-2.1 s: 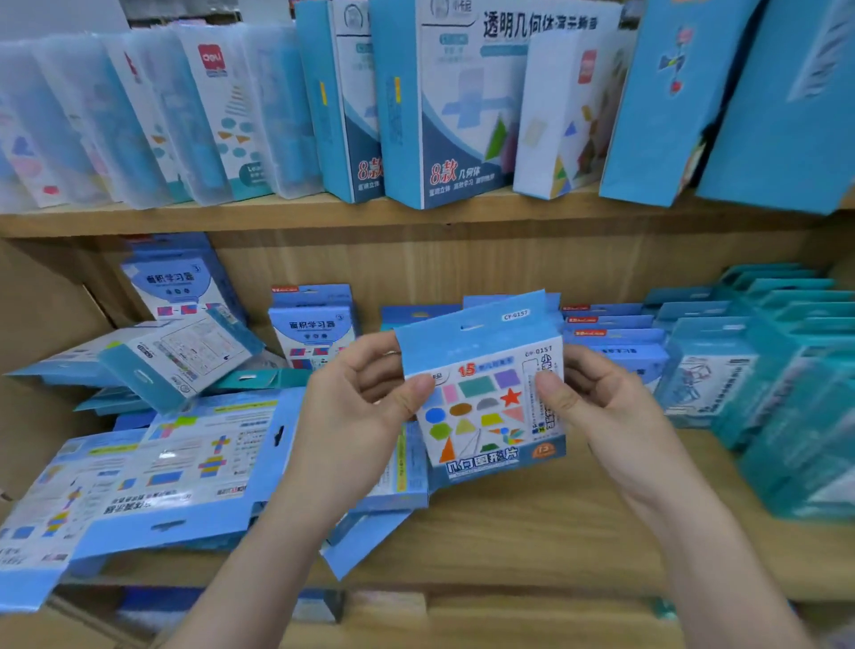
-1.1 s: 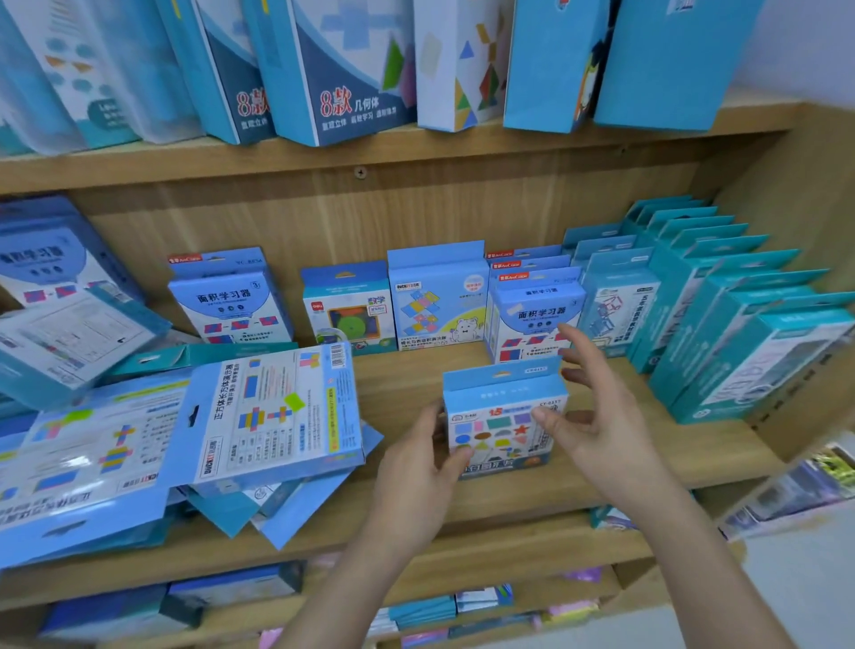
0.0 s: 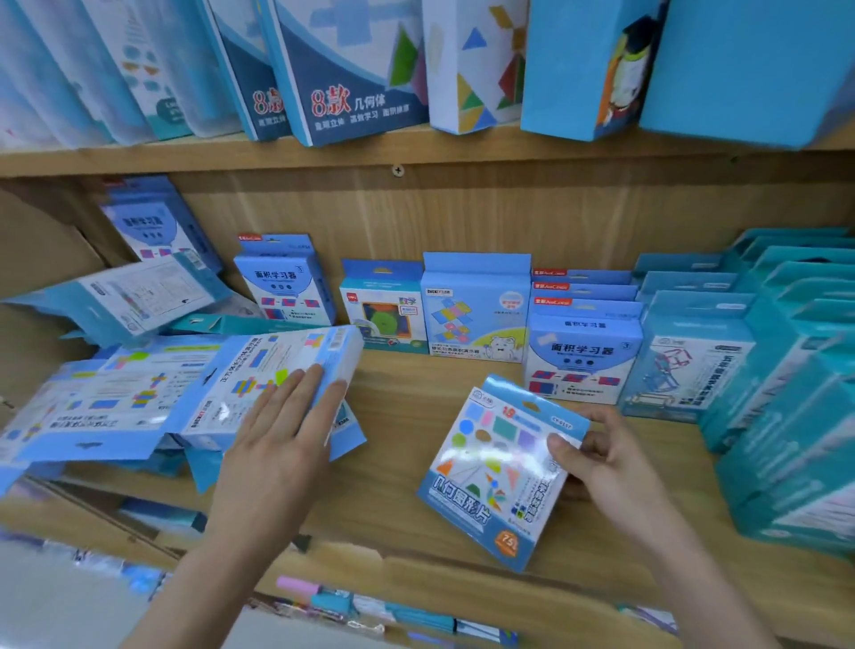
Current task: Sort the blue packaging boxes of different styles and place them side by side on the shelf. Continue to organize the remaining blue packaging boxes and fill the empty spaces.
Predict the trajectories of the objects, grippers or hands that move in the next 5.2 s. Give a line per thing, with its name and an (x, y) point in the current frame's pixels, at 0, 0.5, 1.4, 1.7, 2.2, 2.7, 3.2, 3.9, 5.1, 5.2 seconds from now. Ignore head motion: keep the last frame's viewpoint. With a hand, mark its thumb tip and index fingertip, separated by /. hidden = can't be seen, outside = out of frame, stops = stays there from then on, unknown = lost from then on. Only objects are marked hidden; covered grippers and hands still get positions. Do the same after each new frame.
blue box with colorful geometric shapes: (501, 471) (531, 481) stops
light blue box with bear and cube nets: (267, 381) (442, 351) (475, 407) (517, 369) (507, 423) (420, 377) (465, 330) (473, 322) (462, 327) (462, 327)
left hand: (309, 436)/(328, 385) (441, 437)/(483, 415) (454, 441)/(421, 391) (523, 469)/(511, 406) (446, 429)/(426, 365) (371, 403)/(360, 369) (436, 341)/(420, 325) (446, 320)/(447, 271) (333, 315)/(349, 305) (287, 308)/(301, 304)
right hand: (546, 437)/(564, 417) (587, 442)/(603, 415) (532, 421)/(551, 373) (519, 416)/(505, 384) (556, 408)/(545, 379) (534, 417)/(547, 354) (578, 369)/(575, 316) (567, 354)/(554, 321) (467, 326)/(456, 301) (438, 326)/(425, 304)

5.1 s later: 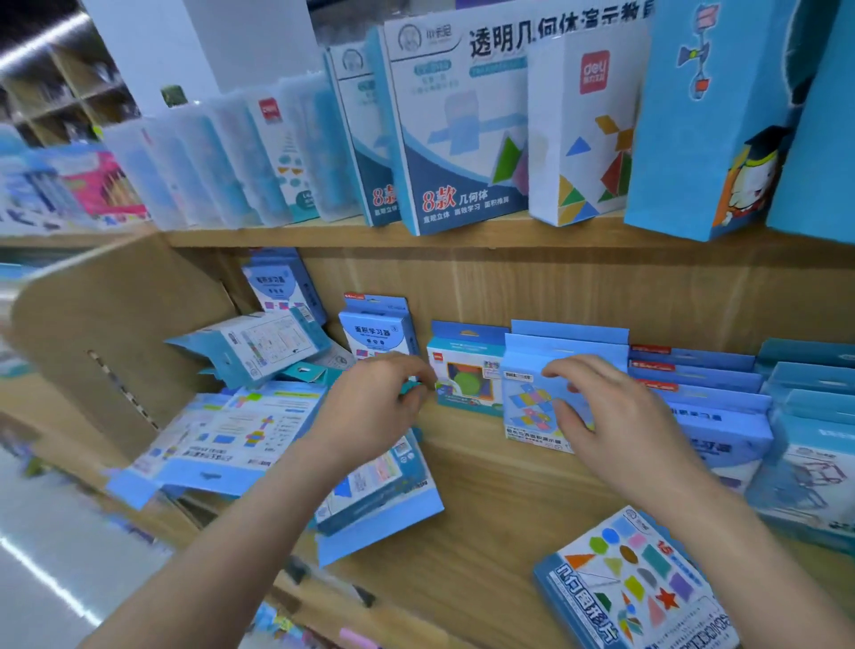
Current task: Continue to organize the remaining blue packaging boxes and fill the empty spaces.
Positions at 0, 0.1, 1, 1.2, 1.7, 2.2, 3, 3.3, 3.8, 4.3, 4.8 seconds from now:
narrow teal box with window: (314, 375) (314, 375) (339, 347) (362, 342) (406, 341) (459, 378) (455, 410) (454, 434) (444, 426) (451, 442) outside
blue and white area-learning box: (377, 331) (377, 331) (377, 331) (377, 331) (400, 354) (404, 351) (403, 363) (404, 362) (397, 366) (396, 319) (660, 405)
left hand: (419, 380)/(435, 370) (379, 370)/(391, 366) (278, 357)/(299, 323) (284, 357)/(296, 340) (380, 346)/(401, 305) (386, 327)/(396, 305) (427, 347)/(418, 329) (405, 346)/(412, 320) (378, 353)/(380, 335) (360, 323)/(358, 277) (629, 408)/(625, 336)
right hand: (553, 404)/(542, 377) (522, 400)/(509, 377) (371, 330)/(367, 315) (400, 328)/(402, 313) (461, 317)/(456, 311) (503, 351)/(496, 359) (485, 379)/(494, 418) (487, 388)/(503, 432) (457, 393)/(491, 350) (470, 427)/(490, 406) outside/(818, 617)

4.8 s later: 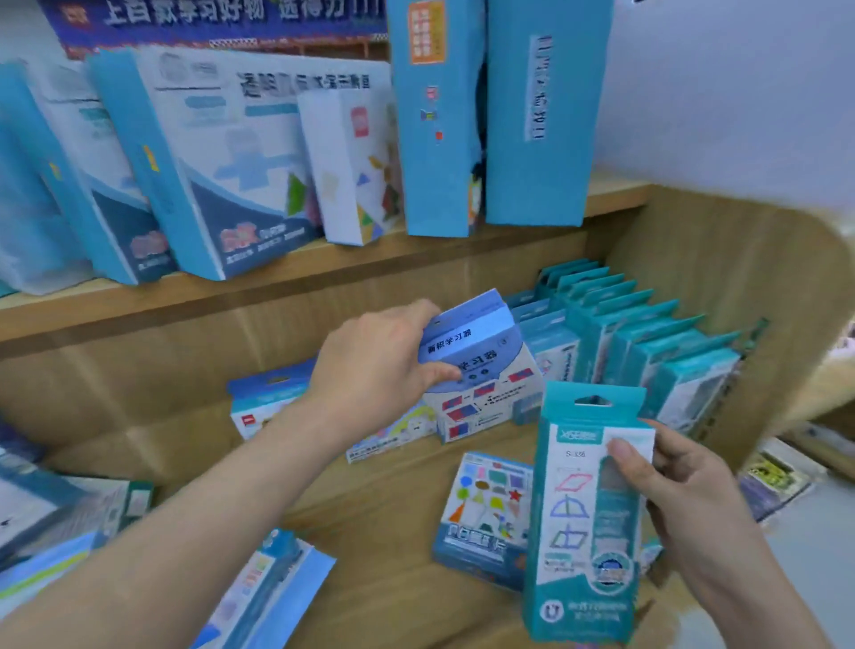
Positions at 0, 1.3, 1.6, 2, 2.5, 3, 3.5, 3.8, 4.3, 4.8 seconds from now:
blue box with colorful geometric shapes: (489, 517) (489, 517) (489, 517) (489, 517) (489, 517) (489, 517) (489, 517) (505, 512) (507, 526) (506, 538)
narrow teal box with window: (588, 515) (610, 452) (663, 439) (663, 413) (657, 399) (661, 396) (672, 393) stops
blue and white area-learning box: (478, 355) (495, 399) (495, 399) (495, 399) (495, 399) (495, 399) (495, 399) (495, 399) (495, 399) (485, 414)
left hand: (467, 362)/(441, 316) (623, 398)/(590, 379) (679, 432)/(667, 408) (682, 426)/(643, 374) (668, 415)/(615, 354) (682, 420)/(627, 352) (585, 463)/(587, 455) (538, 566)/(468, 495) (566, 596)/(469, 501) (549, 615)/(461, 507)
right hand: (627, 465)/(595, 426) (657, 399)/(638, 379) (729, 393)/(711, 359) (734, 435)/(740, 369) (693, 426)/(705, 357) (711, 425)/(718, 364) (650, 442)/(633, 407) (563, 499)/(546, 450) (544, 480)/(546, 470) (508, 465)/(496, 434)

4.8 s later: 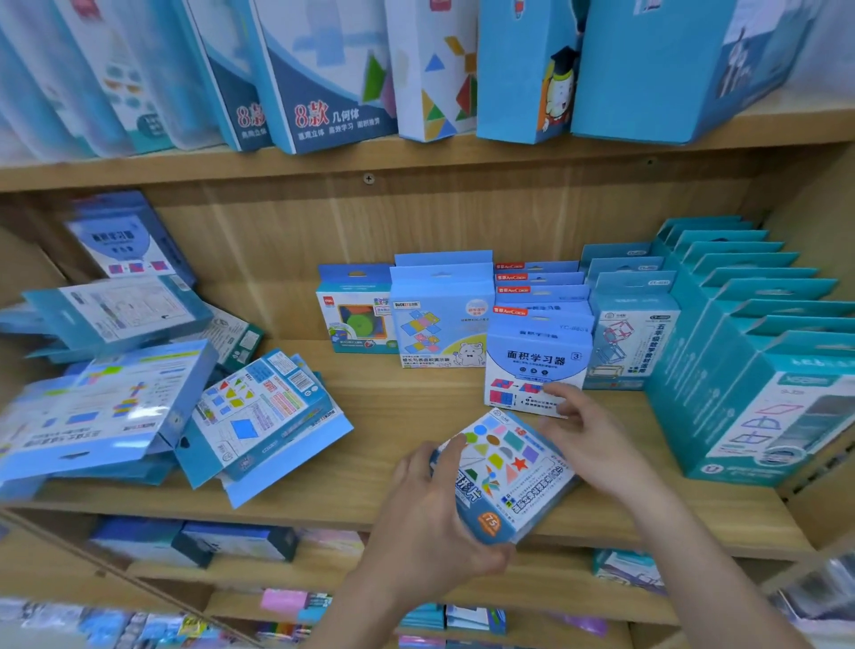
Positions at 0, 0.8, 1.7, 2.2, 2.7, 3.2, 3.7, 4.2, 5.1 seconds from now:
blue box with colorful geometric shapes: (505, 475) (493, 468) (377, 364) (226, 250) (268, 305) (275, 307) (285, 305) stops
teal box with wireframe cube pictures: (120, 312) (120, 312) (120, 312) (120, 312) (200, 315) (183, 311) (135, 297) (183, 293) (230, 312)
left hand: (511, 552)/(468, 429) (516, 517)/(466, 416) (397, 447)/(326, 305) (185, 286)/(169, 224) (156, 325)/(159, 293) (149, 323)/(143, 267) (51, 269)/(71, 281) (83, 320)/(107, 294) (176, 258)/(176, 245)
right hand: (537, 414)/(538, 383) (538, 393)/(502, 348) (397, 340)/(385, 334) (230, 250)/(233, 221) (264, 290)/(263, 274) (292, 295)/(268, 260) (89, 260)/(167, 233) (171, 256)/(216, 245) (272, 341)/(258, 291)

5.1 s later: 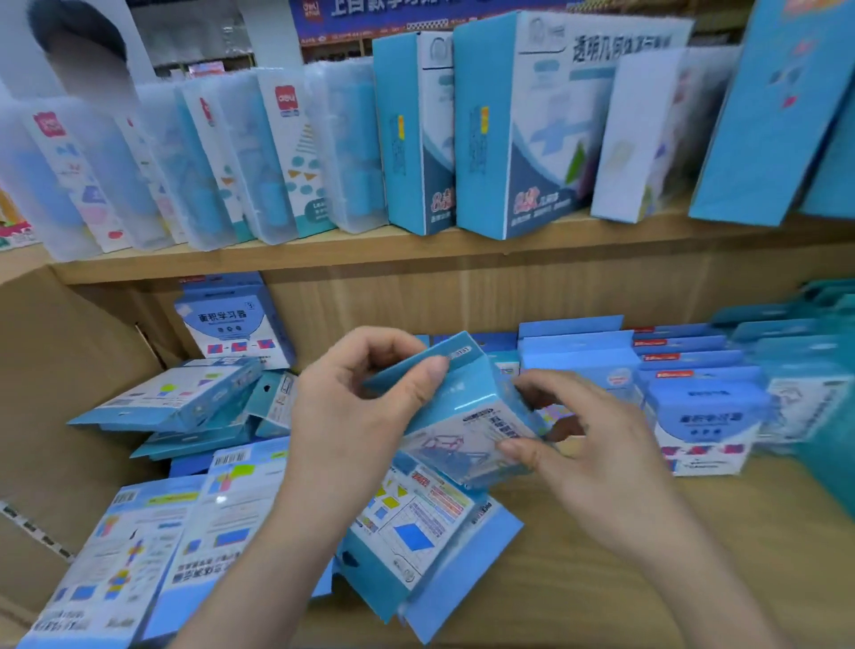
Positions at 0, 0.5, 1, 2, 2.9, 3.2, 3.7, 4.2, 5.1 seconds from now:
teal box with wireframe cube pictures: (458, 415) (711, 465) (824, 469) (804, 432) (807, 418) (820, 416) stops
light blue box with bear and cube nets: (240, 522) (240, 522) (240, 522) (240, 522) (240, 522) (240, 522) (240, 522) (267, 515) (293, 514)
left hand: (449, 367)/(433, 350) (718, 482)/(713, 435) (833, 491)/(805, 441) (723, 450)/(767, 397) (740, 466)/(747, 425) (687, 544)/(696, 531) outside/(394, 643) (142, 646)/(167, 580) (124, 592)/(143, 529)
right hand: (497, 443)/(499, 392) (762, 486)/(777, 411) outside/(841, 418) (825, 414)/(776, 357) (826, 470)/(826, 406) (795, 468)/(791, 397) (493, 603)/(469, 537) (339, 596)/(309, 540) (371, 446)/(355, 455)

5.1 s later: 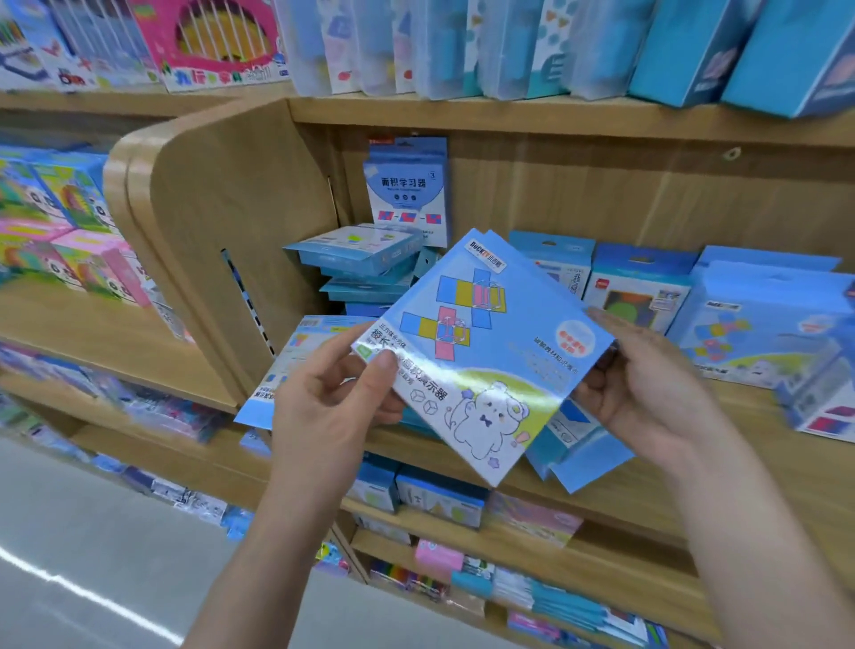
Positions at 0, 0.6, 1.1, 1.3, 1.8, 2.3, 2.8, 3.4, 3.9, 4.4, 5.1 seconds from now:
light blue box with bear and cube nets: (484, 355) (681, 417) outside outside outside (686, 342) (733, 304) (752, 300) (746, 304) (692, 325) (704, 340)
left hand: (389, 360)/(386, 325) (623, 467)/(606, 411) (820, 519)/(798, 467) (821, 480)/(799, 441) (846, 475)/outside (699, 358)/(698, 315) (757, 338)/(740, 315) (764, 329)/(747, 317) (762, 329)/(745, 328) (703, 347)/(705, 307) (710, 347)/(693, 318)
right hand: (575, 310)/(554, 316) (814, 442)/(828, 353) outside outside outside outside (792, 434)/(784, 409) (823, 387)/(800, 369) (854, 382)/(805, 376) outside outside

